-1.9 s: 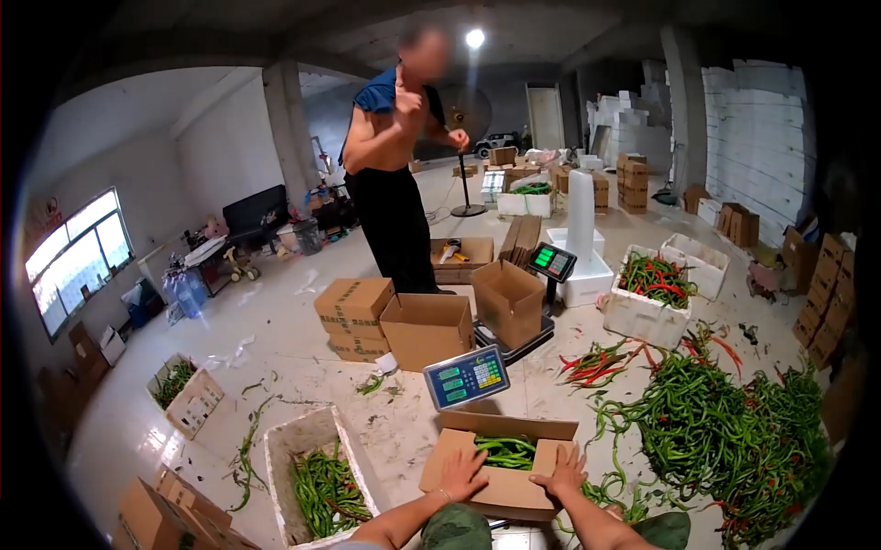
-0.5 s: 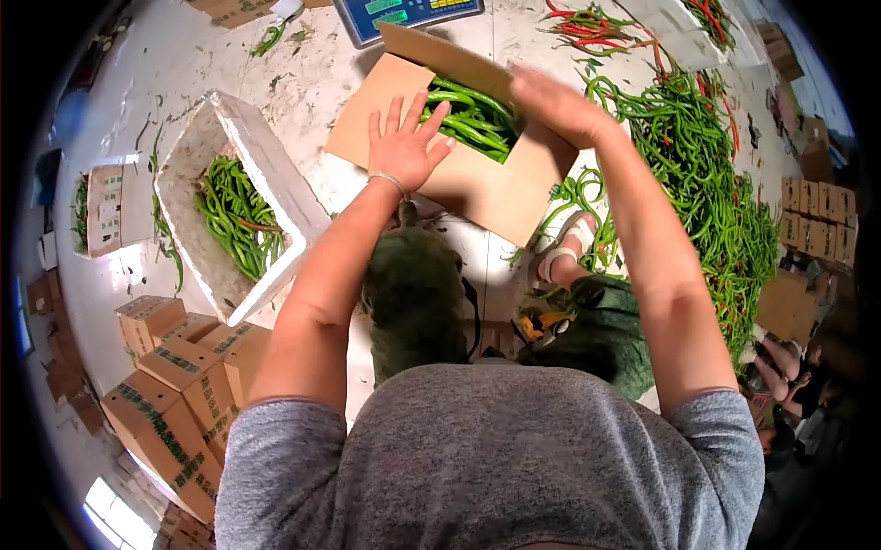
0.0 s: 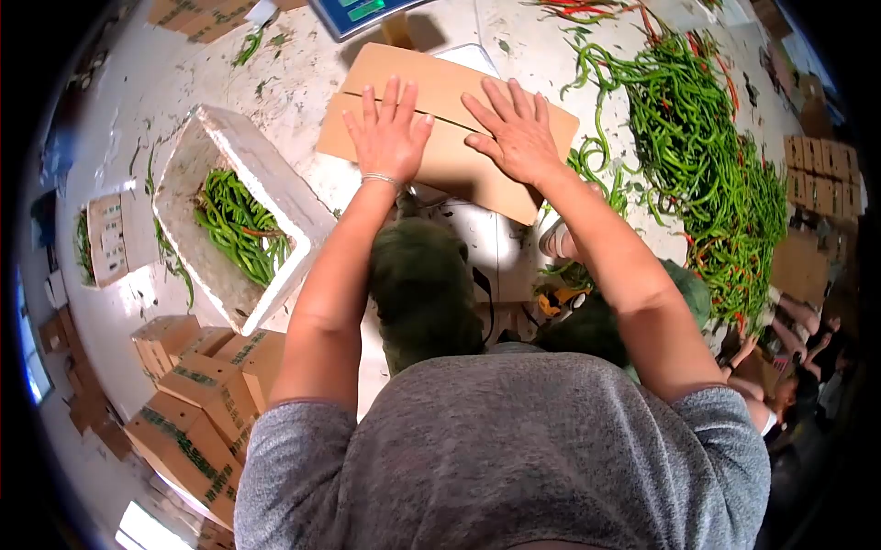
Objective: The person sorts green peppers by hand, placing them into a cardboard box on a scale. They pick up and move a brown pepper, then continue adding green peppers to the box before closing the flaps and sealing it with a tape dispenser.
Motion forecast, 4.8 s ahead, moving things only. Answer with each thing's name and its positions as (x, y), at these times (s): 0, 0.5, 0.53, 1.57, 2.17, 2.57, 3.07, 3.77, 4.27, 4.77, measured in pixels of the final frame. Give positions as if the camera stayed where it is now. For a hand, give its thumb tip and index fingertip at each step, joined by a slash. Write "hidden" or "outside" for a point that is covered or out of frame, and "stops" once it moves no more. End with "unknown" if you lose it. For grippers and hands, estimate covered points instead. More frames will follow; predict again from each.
cardboard box of green peppers: (446, 132) (471, 128) (470, 128) (471, 136) (466, 128) (474, 134) (467, 129) hidden hidden (452, 135)
yellow tape dispenser with green tape: (562, 298) (562, 298) (562, 298) (562, 298) (564, 299) (568, 306) (592, 338) (628, 392) (627, 397) (672, 387)
left hand: (427, 121)/(409, 83) (446, 119)/(442, 84) (444, 120)/(440, 85) (434, 118)/(434, 81) (430, 117)/(427, 77) (436, 120)/(432, 78) (445, 123)/(431, 80) unknown
right hand: (470, 140)/(469, 97) (512, 162)/(521, 124) (520, 159)/(529, 120) (727, 237)/(724, 232) (592, 310)/(596, 299) (581, 308)/(580, 292) (618, 347)/(612, 338) (623, 408)/(618, 399) (636, 413)/(631, 407) (674, 394)/(662, 389)

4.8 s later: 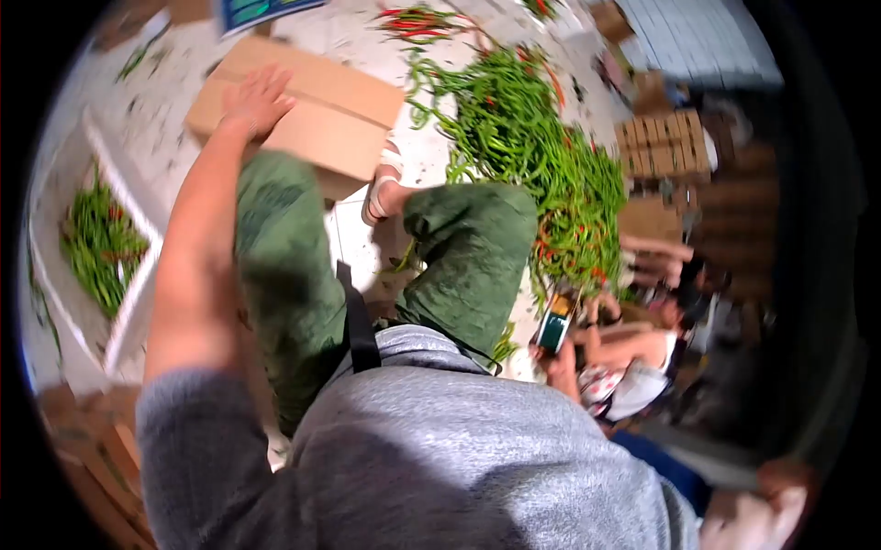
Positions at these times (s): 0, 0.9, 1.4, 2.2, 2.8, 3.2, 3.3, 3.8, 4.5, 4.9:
cardboard box of green peppers: (303, 113) (292, 125) (287, 133) (297, 133) (295, 134) (298, 131) (299, 132) (296, 136) (292, 131) (291, 140)
yellow tape dispenser with green tape: (556, 324) (480, 62) (388, 47) (521, 119) (472, 107) (511, 122) (537, 128) (475, 111) (379, 62) (363, 79)
left hand: (288, 103)/(286, 73) (284, 105)/(287, 76) (292, 107)/(297, 77) (308, 106)/(312, 76) (316, 109)/(315, 80) (314, 106)/(312, 79) (315, 105)/(312, 79) (316, 108)/(312, 80) (250, 70)/(226, 74) (236, 92)/(212, 103)
right hand: (561, 330)/(546, 331) (445, 89)/(478, 70) (363, 91)/(381, 60) (446, 160)/(473, 154) (413, 139)/(430, 128) (478, 139)/(485, 148) (508, 141)/(512, 151) (439, 130)/(454, 137) (354, 144)/(391, 109) (355, 140)/(389, 99)

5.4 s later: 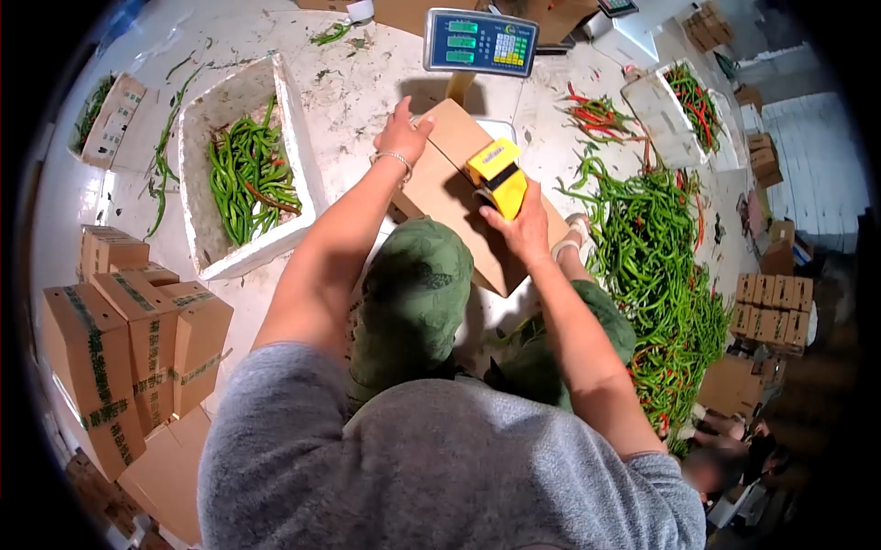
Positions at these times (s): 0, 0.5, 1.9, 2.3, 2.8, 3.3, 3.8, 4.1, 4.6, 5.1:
yellow tape dispenser with green tape: (497, 179) (493, 186) (537, 223) (536, 229) (541, 244) (535, 247) (523, 234) (524, 232) stops
left hand: (433, 121)/(413, 109) (470, 154)/(474, 158) (474, 199)/(486, 189) (479, 217)/(504, 199) (486, 218)/(501, 209) (508, 210)/(501, 213) (496, 203)/(498, 207) (498, 207)/(499, 218) (502, 203)/(497, 213) (501, 205)/(491, 206)
right hand: (484, 210)/(519, 183) (479, 217)/(515, 187) (506, 244)/(517, 232) (511, 250)/(513, 242) (507, 255)/(523, 235) (506, 241)/(538, 220) (501, 250)/(520, 233) (502, 249)/(523, 230) (502, 246)/(519, 230) (501, 241)/(509, 229)

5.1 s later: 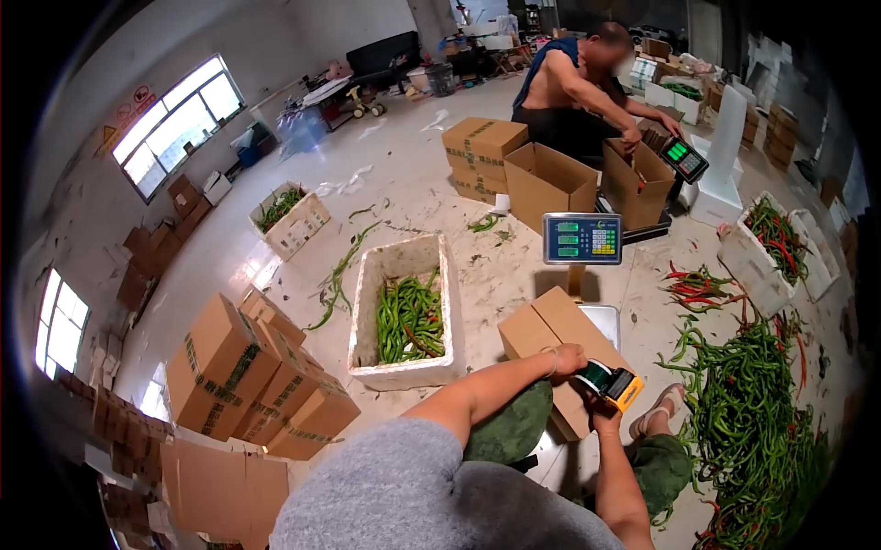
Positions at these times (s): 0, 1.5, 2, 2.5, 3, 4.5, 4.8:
yellow tape dispenser with green tape: (607, 384) (611, 384) (615, 378) (615, 378) (617, 381) (603, 358) (642, 369)
left hand: (584, 362)/(578, 365) (584, 364)/(578, 362) (586, 361)/(580, 358) (587, 363)/(584, 359) (589, 363)/(585, 361) (493, 249)/(493, 251) (523, 302)/(526, 306)
right hand: (587, 395)/(596, 388) (594, 391)/(601, 386) (597, 391)/(601, 388) (590, 391)/(604, 390) (596, 392)/(608, 396) (600, 381)/(623, 345) (630, 382)/(650, 366)

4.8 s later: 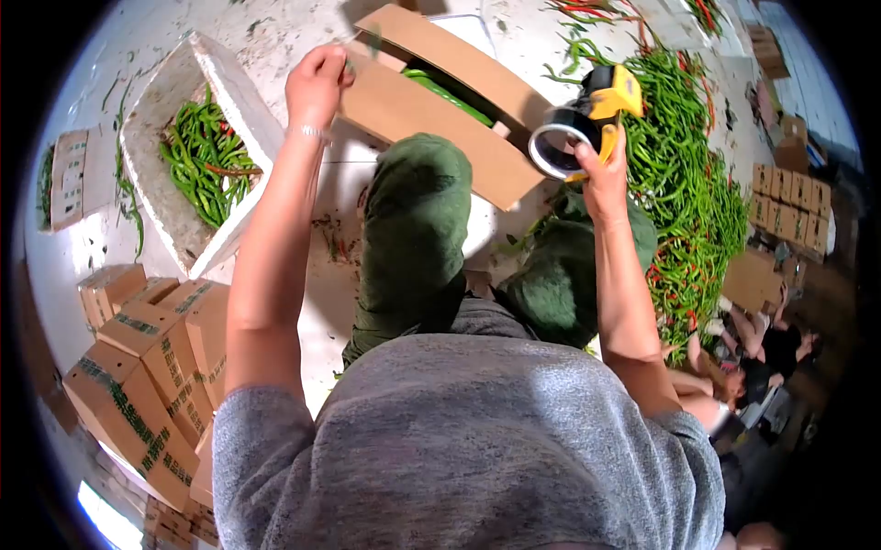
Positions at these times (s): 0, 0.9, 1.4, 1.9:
yellow tape dispenser with green tape: (589, 121) (755, 346) (778, 405) (753, 436)
left hand: (336, 51)/(344, 53) (264, 246)/(261, 226) (272, 309)/(263, 305) (258, 312)/(247, 319)
right hand: (579, 146)/(595, 113) (763, 371)/(778, 307) (779, 393)/(792, 410) (745, 464)/(787, 381)

